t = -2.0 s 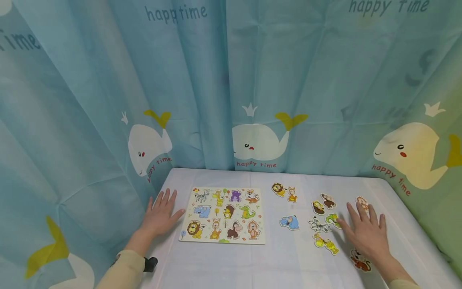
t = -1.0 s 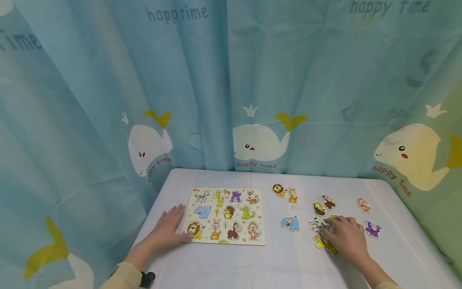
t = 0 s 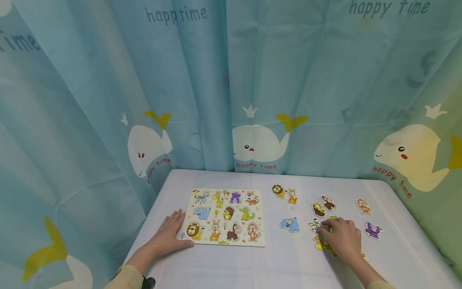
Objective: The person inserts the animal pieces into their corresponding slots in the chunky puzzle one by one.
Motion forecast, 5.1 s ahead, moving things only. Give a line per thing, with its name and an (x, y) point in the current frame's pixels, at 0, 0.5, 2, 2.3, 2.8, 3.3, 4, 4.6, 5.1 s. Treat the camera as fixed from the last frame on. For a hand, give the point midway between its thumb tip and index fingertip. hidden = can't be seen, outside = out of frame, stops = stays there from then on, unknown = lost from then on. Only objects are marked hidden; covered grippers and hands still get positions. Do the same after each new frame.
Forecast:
zebra puzzle piece: (317, 226) (316, 226) (317, 226) (316, 226) (316, 225) (314, 224) (288, 206) (251, 197) (227, 197)
right hand: (322, 229) (320, 230) (320, 230) (320, 230) (320, 230) (320, 227) (292, 208) (253, 198) (230, 196)

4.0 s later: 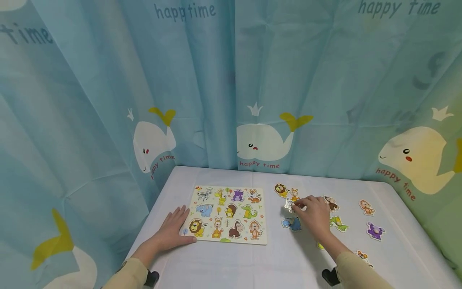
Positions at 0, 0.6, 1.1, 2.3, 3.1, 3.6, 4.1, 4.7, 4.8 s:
zebra puzzle piece: (291, 206) (254, 196) (229, 195) (206, 195) (202, 195) stops
right hand: (294, 207) (256, 197) (233, 194) (209, 195) (204, 195) stops

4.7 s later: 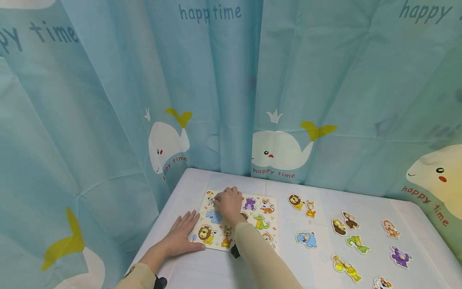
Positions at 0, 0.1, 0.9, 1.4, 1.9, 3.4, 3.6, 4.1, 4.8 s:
right hand: (214, 201) (214, 201) (216, 199) (218, 194) (219, 193) (267, 196) (277, 199) (294, 202) (316, 207)

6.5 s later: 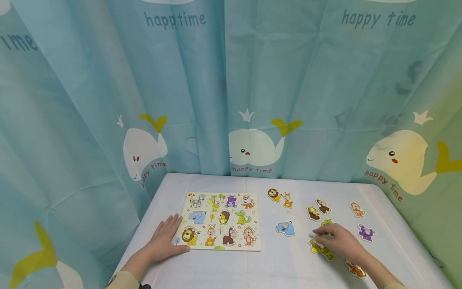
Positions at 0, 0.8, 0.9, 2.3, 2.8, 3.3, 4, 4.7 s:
yellow giraffe puzzle piece: (321, 249) (321, 249) (321, 249) (321, 249) (321, 249) (321, 248) (321, 249) (309, 231)
right hand: (314, 238) (319, 248) (320, 248) (320, 248) (320, 248) (320, 247) (321, 248) (310, 230)

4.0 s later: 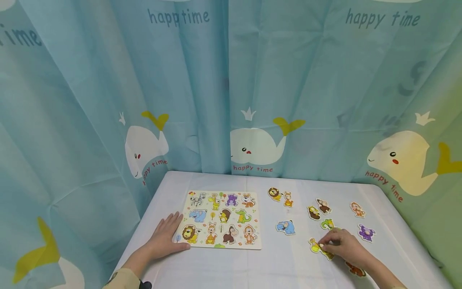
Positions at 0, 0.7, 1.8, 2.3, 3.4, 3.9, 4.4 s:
yellow giraffe puzzle piece: (321, 248) (309, 230) (266, 206) (249, 200) (229, 198) (221, 200) (218, 202)
right hand: (321, 247) (310, 229) (267, 206) (252, 201) (230, 199) (224, 201) (220, 201)

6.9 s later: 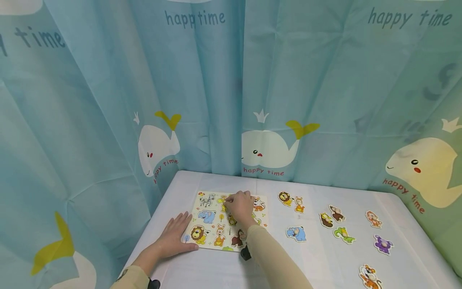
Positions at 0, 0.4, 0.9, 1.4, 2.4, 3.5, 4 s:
right hand: (225, 204) (225, 203) (226, 200) (231, 195) (247, 191) (292, 191) (305, 193)

